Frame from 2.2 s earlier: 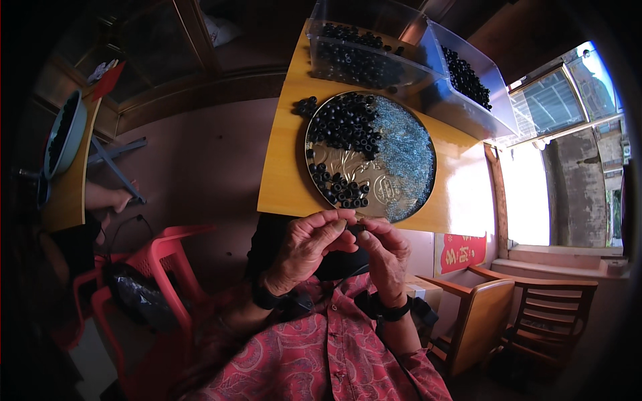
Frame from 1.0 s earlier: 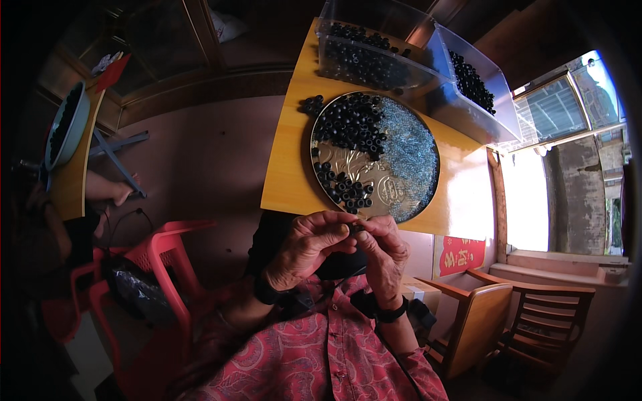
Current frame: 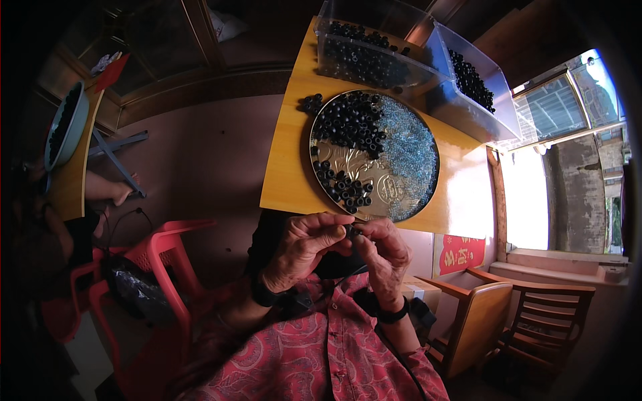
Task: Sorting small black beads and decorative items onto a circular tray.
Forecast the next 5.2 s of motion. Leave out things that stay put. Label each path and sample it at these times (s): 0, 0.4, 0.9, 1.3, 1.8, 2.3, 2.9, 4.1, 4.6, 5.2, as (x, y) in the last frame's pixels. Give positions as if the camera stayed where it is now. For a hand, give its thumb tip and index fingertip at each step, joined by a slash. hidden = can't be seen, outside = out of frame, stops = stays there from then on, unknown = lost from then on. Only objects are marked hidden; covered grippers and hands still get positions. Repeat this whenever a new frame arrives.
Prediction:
small black bead: (352, 232) (352, 233) (350, 233) hidden hidden hidden (326, 243) (280, 242) hidden hidden
left hand: (340, 231)/(350, 217) (343, 233)/(351, 220) (342, 234)/(350, 224) (345, 238)/(347, 224) (341, 232)/(345, 219) (327, 246)/(344, 240) (314, 234)/(333, 233) (262, 240)/(282, 231) (273, 245)/(288, 235) (304, 264)/(311, 258)
right hand: (359, 239)/(361, 229) (361, 241)/(363, 233) (359, 246)/(358, 234) (345, 245)/(349, 232) (344, 245)/(349, 228) (313, 253)/(326, 217) outside (289, 315)/(282, 292) (285, 260)/(285, 247) (313, 282)/(319, 276)

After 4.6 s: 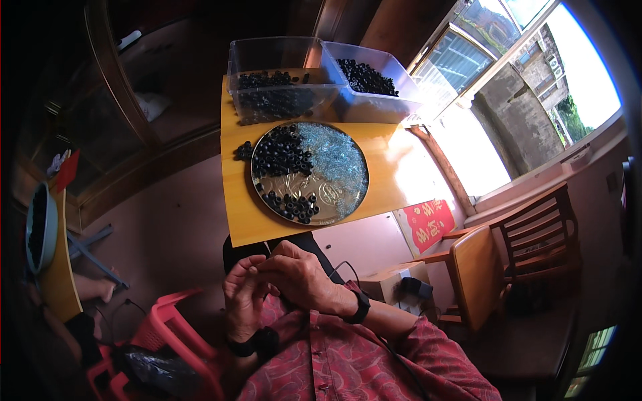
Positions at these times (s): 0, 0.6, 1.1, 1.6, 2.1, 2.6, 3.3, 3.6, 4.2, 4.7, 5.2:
left hand: (252, 269)/(261, 259) (283, 276)/(287, 271) (298, 268)/(300, 265) (294, 262)/(298, 259) (301, 265)/(300, 250) (303, 268)/(301, 254) (304, 269)/(300, 255) (306, 269)/(303, 256) (302, 266)/(299, 254) (305, 270)/(301, 259) (305, 271)/(302, 259)
right hand: (266, 278)/(261, 267) (296, 286)/(298, 279) (305, 277)/(304, 269) (305, 271)/(301, 263) (310, 260)/(306, 256) (314, 262)/(309, 257) (313, 263)/(311, 257) stops

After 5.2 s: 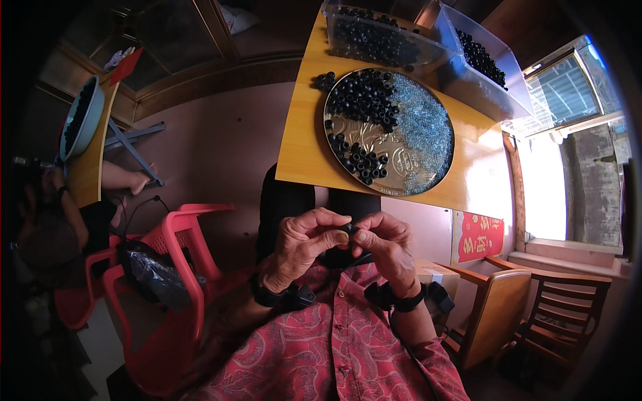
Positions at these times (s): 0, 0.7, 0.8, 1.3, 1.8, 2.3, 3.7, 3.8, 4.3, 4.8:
small black bead: (349, 230) (349, 229) (348, 229) (346, 229) (342, 234) (348, 229) (359, 229) (359, 229) (351, 224) (364, 233)
left hand: (344, 236)/(347, 222) (343, 234)/(347, 221) (343, 233)/(346, 221) (339, 228)/(343, 212) (337, 231)/(338, 206) (339, 225)/(343, 203) (351, 240)/(356, 208) (353, 253)/(360, 204) (358, 244)/(361, 206) (361, 242)/(370, 214)
right hand: (358, 232)/(358, 229) (358, 230)/(357, 230) (357, 230)/(357, 229) (351, 237)/(355, 219) (347, 247)/(338, 223) (347, 242)/(346, 220) (361, 245)/(359, 221) (360, 244)/(358, 221) (349, 233)/(353, 219) (373, 246)/(368, 223)

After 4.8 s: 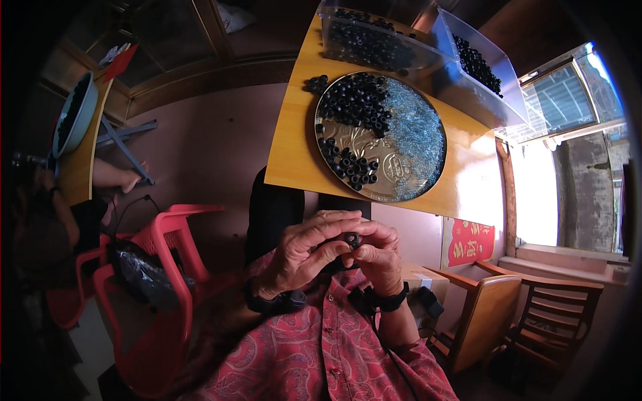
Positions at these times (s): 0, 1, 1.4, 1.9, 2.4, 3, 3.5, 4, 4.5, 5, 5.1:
small black bead: (352, 240) (344, 237) (341, 235) (334, 233) (337, 235) (334, 230) (329, 223) (333, 221) (340, 215) (339, 220) (343, 223)
small black bead cap: hidden hidden hidden hidden hidden hidden (346, 234) (354, 229) (355, 222) (348, 225) (350, 226)
left hand: (348, 249)/(359, 222) (342, 249)/(341, 229) (338, 245)/(342, 226) (335, 243)/(337, 226) (339, 247)/(338, 226) (332, 238)/(334, 222) (319, 221)/(332, 209) (322, 218)/(337, 208) (330, 213)/(344, 205) (330, 220)/(339, 210) (333, 221)/(342, 212)
right hand: (360, 253)/(356, 230) (352, 242)/(351, 238) (350, 243)/(348, 238) (346, 243)/(345, 235) (348, 239)/(350, 237) (348, 240)/(347, 239) (352, 240)/(353, 232) (358, 237)/(360, 226) (360, 227)/(360, 218) (354, 231)/(355, 224) (354, 231)/(356, 225)

